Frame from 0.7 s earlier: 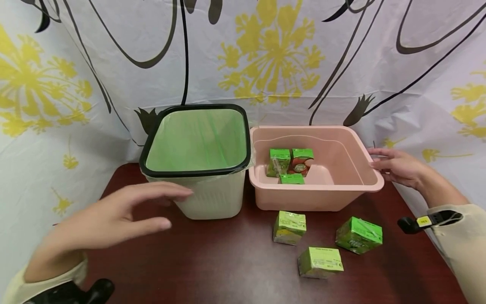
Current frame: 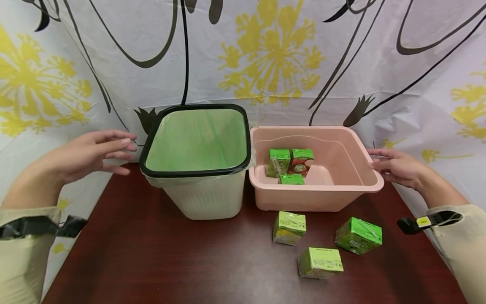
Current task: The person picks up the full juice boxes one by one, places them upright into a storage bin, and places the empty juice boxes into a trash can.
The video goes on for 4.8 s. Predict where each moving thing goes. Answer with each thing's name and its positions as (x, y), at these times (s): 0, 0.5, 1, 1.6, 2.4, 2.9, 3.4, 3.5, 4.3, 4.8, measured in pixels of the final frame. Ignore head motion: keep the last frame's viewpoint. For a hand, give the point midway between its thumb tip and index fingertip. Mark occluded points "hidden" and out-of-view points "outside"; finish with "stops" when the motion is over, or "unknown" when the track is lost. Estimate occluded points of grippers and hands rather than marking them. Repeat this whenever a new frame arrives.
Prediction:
bright green juice box: (358, 236) (358, 236) (358, 236) (358, 236) (358, 236) (359, 236) (363, 235) (366, 232) (336, 178) (285, 130)
left hand: (136, 141) (155, 135) stops
right hand: (370, 160) (370, 159) (367, 160) (379, 171) (365, 227) (359, 227) (362, 226) (365, 224) (334, 164) (277, 106)

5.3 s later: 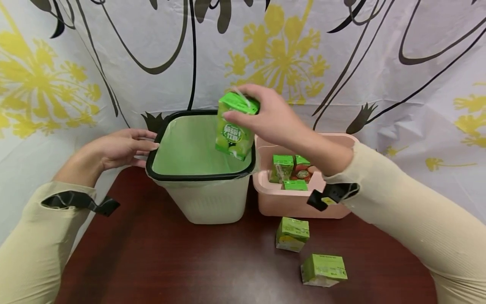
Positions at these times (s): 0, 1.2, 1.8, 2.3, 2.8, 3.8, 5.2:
bright green juice box: (236, 125) (201, 172) stops
yellow-green and white juice box: (323, 270) (323, 270) (323, 270) (323, 270) (323, 269) (331, 243) (245, 127)
right hand: (231, 104) (269, 203) (326, 255) (335, 265) (326, 268) (337, 238) (245, 108)

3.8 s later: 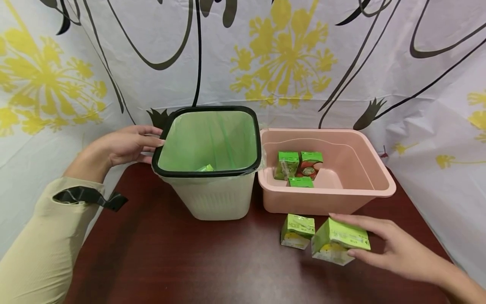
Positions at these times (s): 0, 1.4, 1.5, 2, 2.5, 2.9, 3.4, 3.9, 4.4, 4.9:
yellow-green and white juice box: (339, 241) (252, 123) (243, 124) (221, 137) hidden hidden hidden hidden hidden hidden
right hand: (344, 236) (251, 104) (242, 105) (217, 121) (240, 158) (277, 205) (320, 228) (315, 228) (300, 227) (296, 226)

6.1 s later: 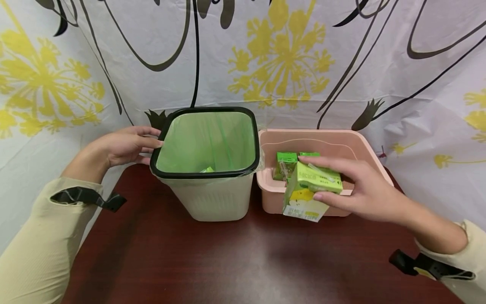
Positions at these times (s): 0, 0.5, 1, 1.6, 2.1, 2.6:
yellow-green and white juice box: (310, 192) (293, 150) (250, 129) (227, 132) hidden hidden
right hand: (312, 180) (292, 129) (250, 107) (224, 110) (232, 126) (273, 144)

